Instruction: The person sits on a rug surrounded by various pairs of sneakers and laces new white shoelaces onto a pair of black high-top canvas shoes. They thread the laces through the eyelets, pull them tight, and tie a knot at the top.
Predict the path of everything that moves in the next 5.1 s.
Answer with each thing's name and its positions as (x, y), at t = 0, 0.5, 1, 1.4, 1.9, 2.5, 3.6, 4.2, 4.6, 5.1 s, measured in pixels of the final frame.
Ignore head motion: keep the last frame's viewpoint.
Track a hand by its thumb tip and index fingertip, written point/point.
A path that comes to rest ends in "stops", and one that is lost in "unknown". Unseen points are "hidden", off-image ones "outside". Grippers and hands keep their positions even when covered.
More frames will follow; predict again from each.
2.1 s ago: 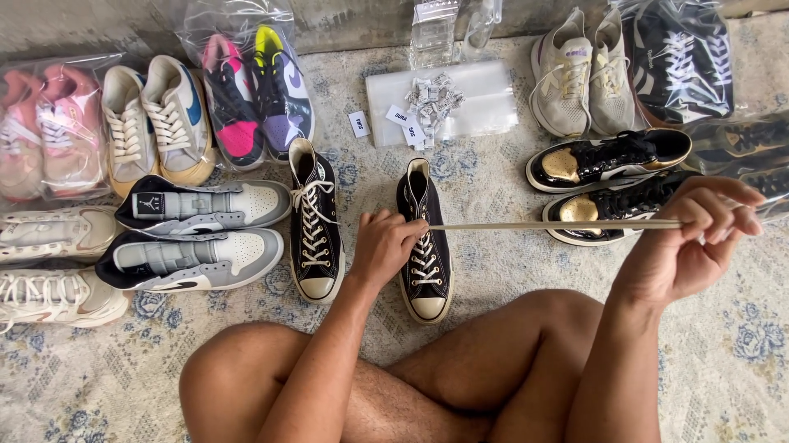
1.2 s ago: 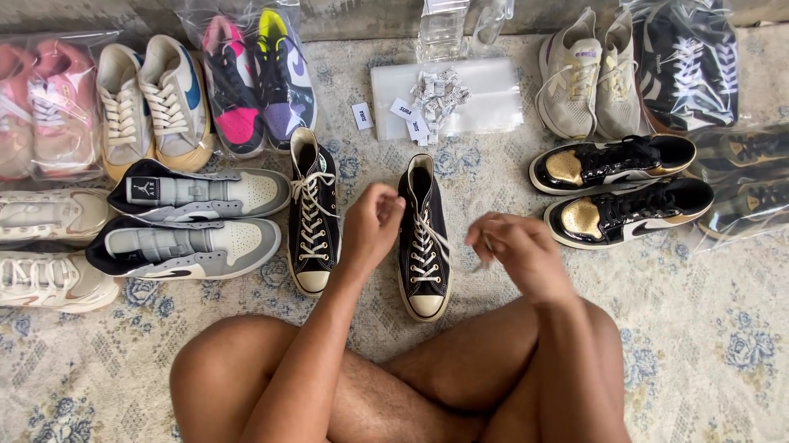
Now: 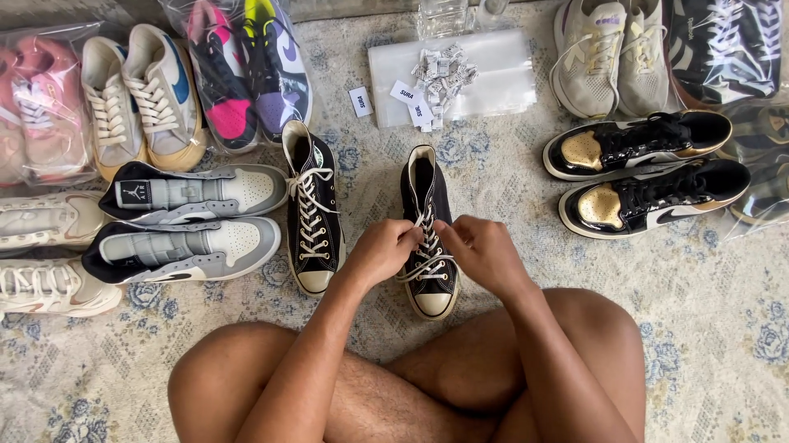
white shoelace: (427, 249) (427, 249) (432, 228) (435, 222) (427, 238) (417, 233) (419, 241) (426, 243) (421, 260) (424, 260)
left hand: (411, 231)/(414, 253) (404, 238)/(405, 257) (383, 197)/(388, 218) (313, 177)/(328, 205) (394, 251)/(398, 254) (385, 218)/(380, 232) (387, 212)/(388, 221) (410, 274)/(401, 286) (450, 253)/(446, 226) (424, 236)/(428, 225)
right hand: (443, 227)/(451, 248) (431, 223)/(427, 233) (504, 194)/(495, 210) (618, 201)/(604, 227) (479, 242)/(483, 222) (497, 222)/(497, 240) (479, 260)/(482, 271) (483, 268)/(482, 280) (422, 278)/(419, 285) (439, 236)/(425, 215)

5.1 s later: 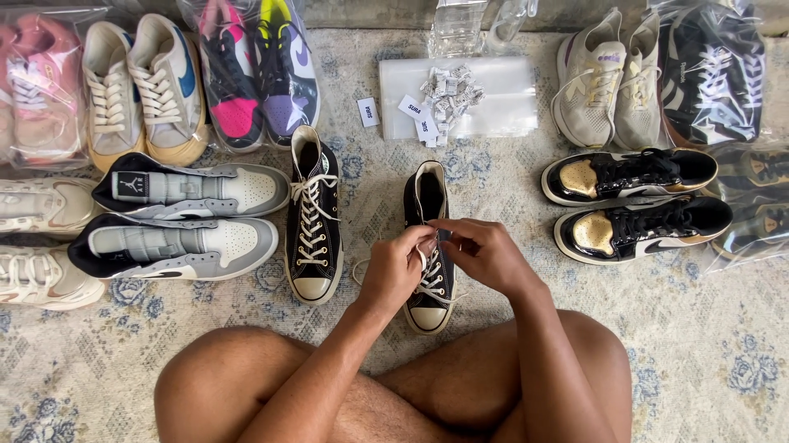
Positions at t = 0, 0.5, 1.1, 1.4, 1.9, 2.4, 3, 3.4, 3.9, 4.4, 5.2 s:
white shoelace: (430, 268) (430, 260) (430, 252) (428, 251) (427, 253) (429, 254) (428, 254) (432, 254) (431, 265) stops
left hand: (431, 244)/(436, 233) (416, 231)/(420, 223) (379, 198)/(395, 199) (361, 188)/(386, 185) (350, 179)/(371, 175) (336, 172)/(372, 194) (357, 183)/(376, 188) (400, 217)/(394, 188) (430, 224)/(415, 202) (424, 240)/(437, 219) (421, 222)/(424, 212)
right hand: (447, 245)/(434, 223) (449, 259)/(444, 252) (464, 266)/(452, 260) (467, 269)/(453, 257) (466, 276)/(460, 268) (463, 274)/(459, 267) (469, 284)/(465, 273) (456, 265)/(452, 255) (421, 255)/(420, 245) (435, 227)/(435, 260) (445, 218)/(442, 208)

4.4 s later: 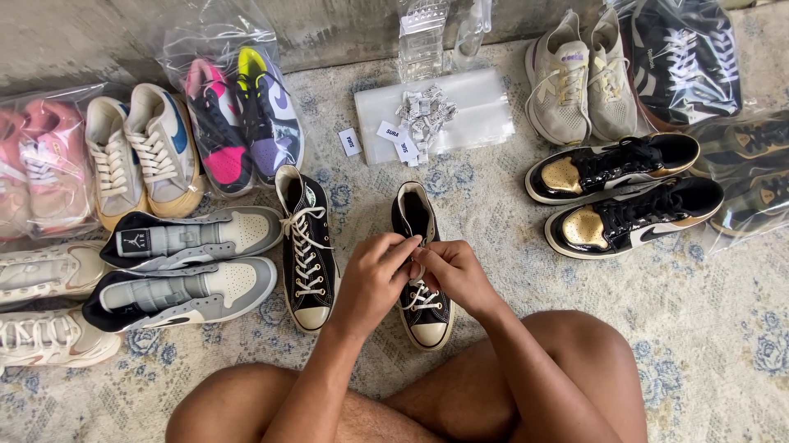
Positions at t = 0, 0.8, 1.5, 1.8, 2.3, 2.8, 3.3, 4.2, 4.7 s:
white shoelace: (422, 293) (425, 286) (425, 282) (427, 282) (425, 284) (425, 288) (422, 276) (427, 247) (431, 246)
left hand: (410, 263)/(419, 242) (404, 247)/(405, 237) (398, 240)/(399, 233) (406, 234)/(405, 226) (408, 234)/(408, 227) (400, 238)/(401, 225) (391, 229)/(392, 213) (361, 227)/(355, 204) (401, 239)/(388, 206)
right hand: (414, 251)/(418, 282) (428, 239)/(423, 230) (427, 233)/(423, 218) (423, 235)/(419, 222) (424, 236)/(413, 222) (419, 234)/(414, 224) (427, 235)/(423, 234) (493, 229)/(490, 225) (595, 222)/(588, 215)

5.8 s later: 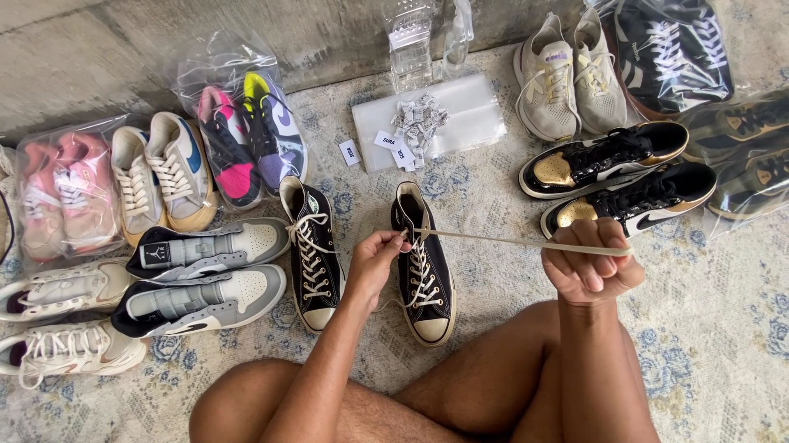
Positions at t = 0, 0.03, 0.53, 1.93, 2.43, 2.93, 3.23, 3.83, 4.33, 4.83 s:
white shoelace: (432, 240) (432, 240) (451, 236) (462, 248) (459, 237) (452, 229) (426, 248) (418, 279) stops
left hand: (399, 241)/(402, 236) (399, 241)/(403, 237) (400, 257)/(418, 206) (407, 240)/(409, 239) (396, 240)/(403, 243) (403, 238)/(402, 236) (410, 239)/(406, 216) (395, 251)/(392, 233) (400, 250)/(396, 236) (419, 257)/(410, 255)
right hand: (624, 260)/(625, 254) (627, 261)/(629, 253) (670, 267)/(669, 262) (660, 277)/(665, 262) (715, 260)/(724, 246) (699, 228)/(702, 216) (645, 213)/(636, 215) (413, 254)/(413, 244) (416, 249)/(418, 244) (420, 248)/(419, 242)

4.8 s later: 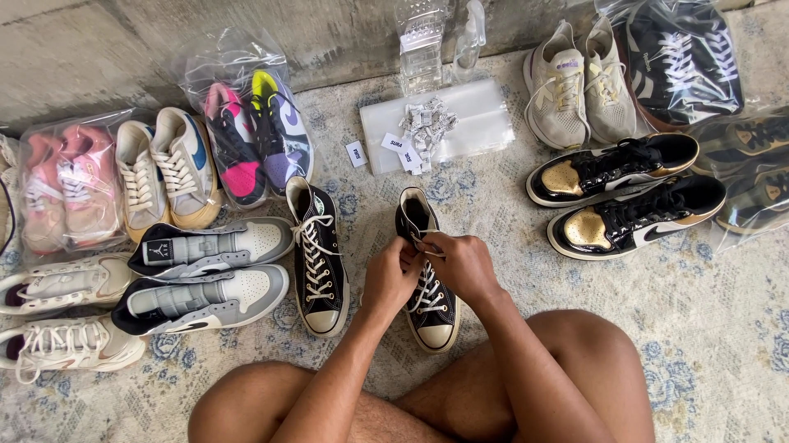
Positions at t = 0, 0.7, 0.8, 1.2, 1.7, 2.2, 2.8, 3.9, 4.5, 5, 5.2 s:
white shoelace: (427, 281) (427, 281) (427, 281) (426, 279) (427, 279) (426, 278) (426, 277) (426, 267) (423, 268) (423, 266) (421, 260)
left hand: (424, 258)/(415, 256) (417, 252)/(412, 250) (414, 249)/(408, 223) (416, 241)/(417, 230) (422, 242)/(419, 222) (402, 245)/(413, 240) (412, 248)/(407, 239) (412, 242)/(407, 235) (411, 254)/(418, 260) (370, 250)/(377, 256) (359, 228)/(362, 238)
right hand: (426, 249)/(425, 243) (431, 244)/(427, 237) (432, 243)/(428, 237) (431, 244)/(429, 239) (432, 248)/(432, 244) (430, 250)/(429, 245) (431, 245)/(433, 243) (444, 250)/(446, 248) (398, 311)/(407, 326) (384, 400)/(371, 377) (399, 323)/(391, 315)

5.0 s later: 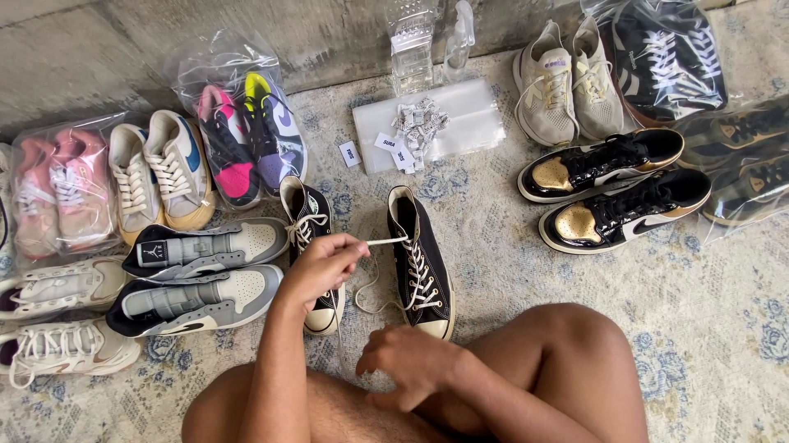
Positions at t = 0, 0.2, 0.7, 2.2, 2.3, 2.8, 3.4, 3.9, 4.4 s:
white shoelace: (413, 263) (411, 258) (411, 258) (393, 274) (393, 283) (410, 271) (410, 272) (414, 274) (418, 272)
left hand: (360, 249)/(368, 255) (348, 228)/(352, 237) (347, 231)/(345, 239) (348, 251)/(350, 251) (360, 246)/(360, 221) (385, 232)/(403, 222) (395, 233)/(404, 228) (411, 246)/(412, 234) (407, 244)/(412, 230)
right hand: (376, 399)/(363, 376) (390, 322)/(383, 314) (403, 312)/(397, 309) (440, 276)/(446, 273) (447, 273)/(443, 252) (434, 239)/(414, 218) (426, 247)/(414, 246) (424, 248)/(410, 218) (423, 256)/(428, 254)

